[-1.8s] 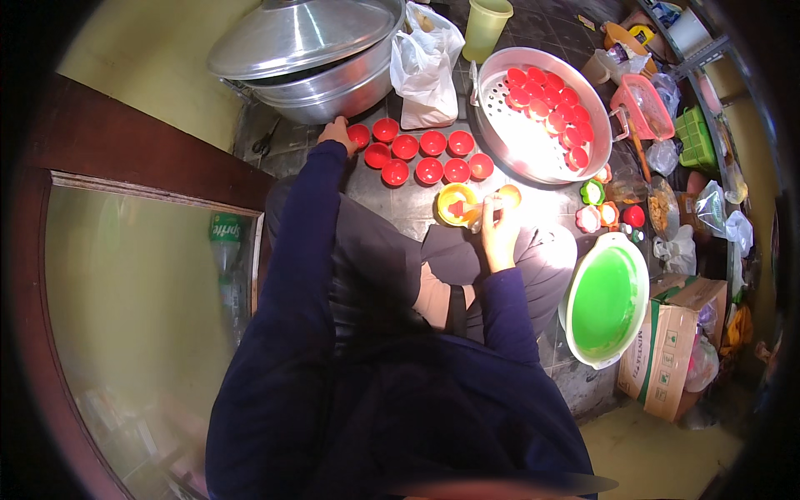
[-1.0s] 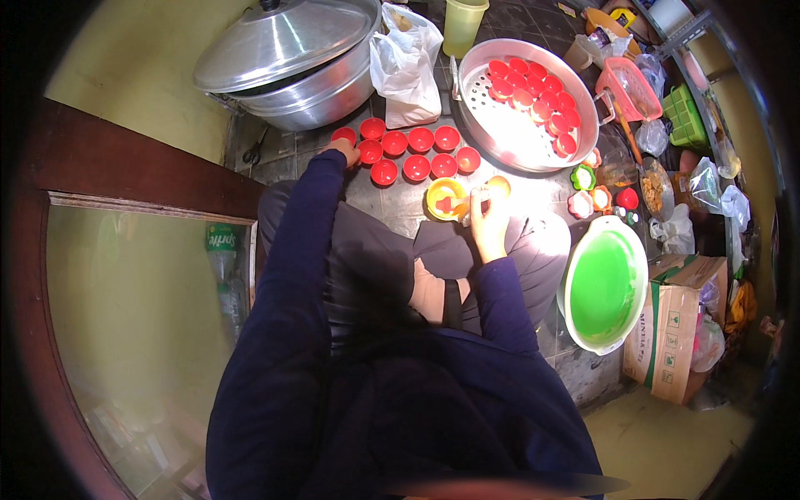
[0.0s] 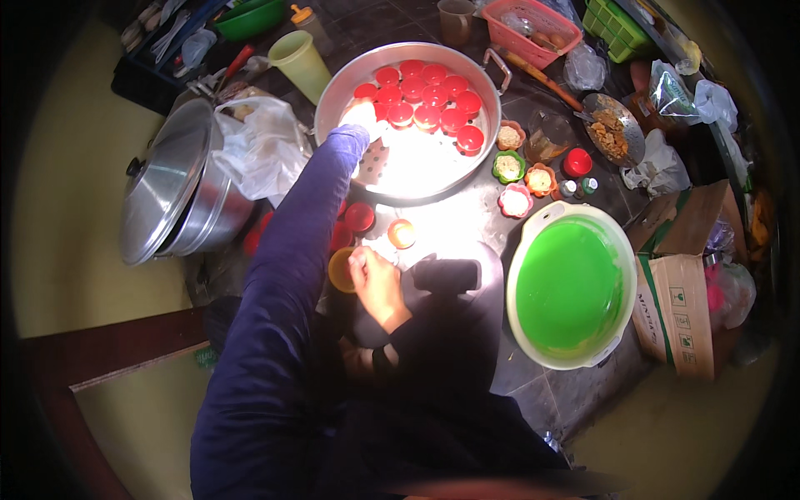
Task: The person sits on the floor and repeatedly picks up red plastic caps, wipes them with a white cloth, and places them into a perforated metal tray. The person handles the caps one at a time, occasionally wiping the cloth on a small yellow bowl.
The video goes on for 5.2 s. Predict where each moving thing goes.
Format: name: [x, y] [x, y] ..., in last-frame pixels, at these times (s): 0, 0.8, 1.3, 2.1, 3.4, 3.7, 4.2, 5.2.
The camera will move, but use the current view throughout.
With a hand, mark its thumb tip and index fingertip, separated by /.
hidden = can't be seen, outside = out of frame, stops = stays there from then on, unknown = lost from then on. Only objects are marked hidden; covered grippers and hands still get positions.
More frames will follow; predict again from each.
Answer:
red plastic cup: hidden [365, 137] [308, 248] [348, 267] [351, 260] [346, 260] [341, 254] [334, 255]
small pastry brush: [368, 262] [364, 262] [370, 252] [341, 267] [356, 269] [338, 269] [331, 262] [338, 263]
left hand: [381, 123]/[369, 111] [366, 158]/[355, 115] [318, 265]/[297, 226] [333, 271]/[318, 245] [337, 255]/[331, 256] [335, 257]/[328, 256] [331, 249]/[324, 243] [342, 272]/[323, 245]
right hand: [356, 259]/[358, 255] [359, 251]/[362, 249] [396, 241]/[396, 240] [346, 258]/[349, 251] [349, 273]/[349, 266] [335, 281]/[330, 273] [340, 274]/[338, 266] [345, 277]/[344, 270]

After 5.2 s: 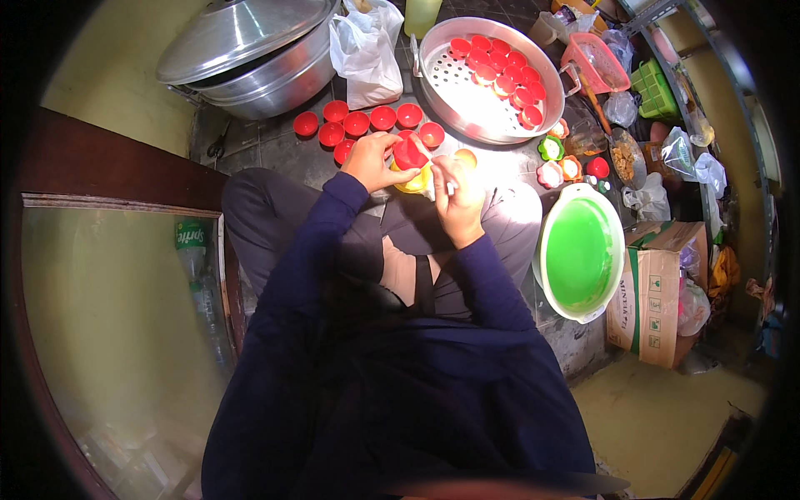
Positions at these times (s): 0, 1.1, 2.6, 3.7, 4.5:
red plastic cup: [409, 154] [405, 148] [402, 132] [444, 127] hidden
small pastry brush: [428, 156] [442, 154] [422, 186] stops
white cloth: hidden hidden [442, 171] [450, 152] [475, 150]
left hand: [412, 171]/[400, 142] [396, 166]/[404, 128] [392, 131]/[404, 136] [439, 135]/[441, 122] [455, 103]/[455, 103]
right hand: [437, 168]/[441, 160] [466, 151]/[464, 149] [449, 159]/[449, 155] [467, 155]/[457, 148] [445, 153]/[445, 140]

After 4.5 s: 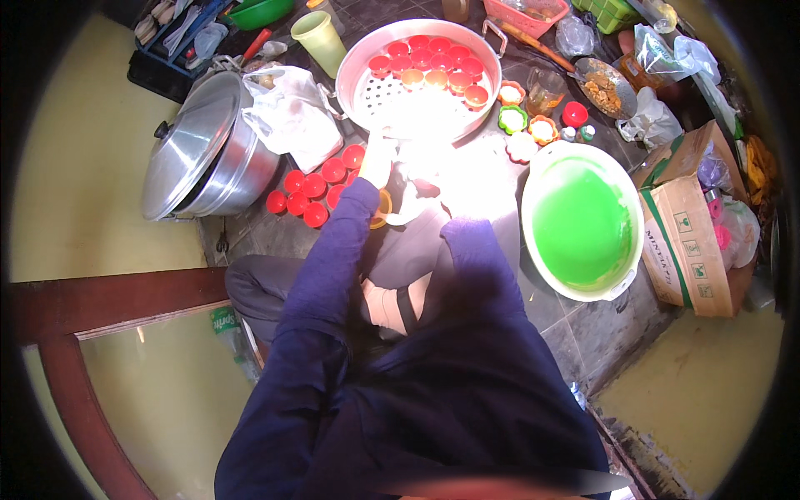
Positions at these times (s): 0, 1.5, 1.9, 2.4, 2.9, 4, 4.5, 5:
red plastic cup: hidden hidden hidden [402, 178] hidden [301, 204] [281, 227] [281, 227]
red plastic cup: [476, 96] [476, 96] [476, 96] [476, 96] [476, 96] [443, 95] [354, 207] [336, 214]
white cloth: [422, 162] [445, 132] [417, 165] [384, 172] [370, 179] [402, 143] [256, 247] [310, 238]
left hand: [384, 127]/[390, 124] [435, 156]/[437, 135] [409, 181]/[413, 149] [414, 186]/[405, 159] [351, 196]/[338, 168] [309, 202]/[301, 191] [332, 202]/[352, 190] [315, 211]/[334, 196]
right hand: [386, 183]/[384, 170] [430, 150]/[429, 139] [406, 165]/[400, 160] [413, 177]/[405, 174] [413, 164]/[405, 164] [438, 104]/[440, 100] [376, 192]/[374, 181] [398, 174]/[408, 158]

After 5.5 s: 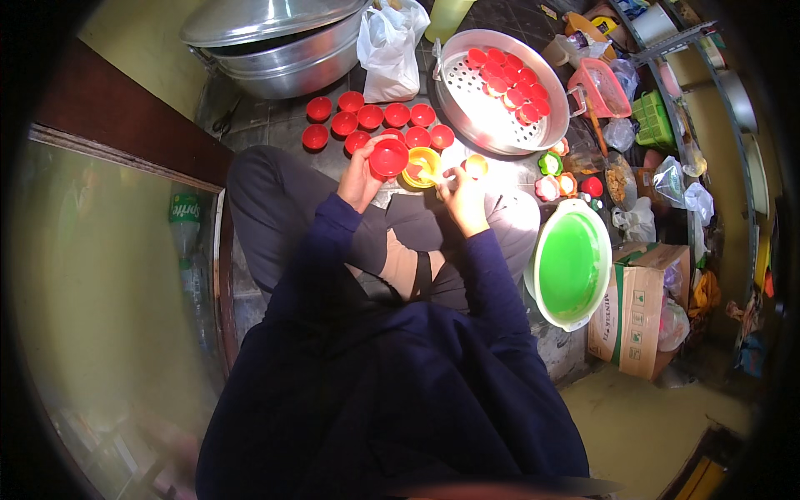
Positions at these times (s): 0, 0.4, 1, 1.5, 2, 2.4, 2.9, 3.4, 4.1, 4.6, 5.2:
red plastic cup: [389, 157] [392, 159] [391, 167] [392, 171] [395, 170] [389, 165] [404, 160] [407, 163] stops
small pastry brush: [436, 177] [433, 171] hidden hidden hidden [436, 169] [460, 155] [432, 174] [433, 149] [433, 167] [440, 155]
left hand: [368, 144]/[392, 136] [371, 146]/[394, 141] [376, 149]/[393, 141] [382, 154]/[398, 148] [383, 155]/[398, 150] [374, 153]/[389, 146] [389, 150]/[404, 142] [397, 153]/[408, 141] [407, 161]/[411, 139] [386, 146]/[409, 147] [388, 149]/[411, 146]
right hand: [437, 184]/[448, 173] [437, 172]/[447, 166] [390, 186]/[383, 170] [399, 188]/[396, 165] [452, 171]/[462, 167] [432, 167]/[438, 168] [478, 158]/[468, 158] [426, 168]/[428, 163] [439, 152]/[444, 150] [429, 175]/[432, 165] [456, 156]/[448, 156]

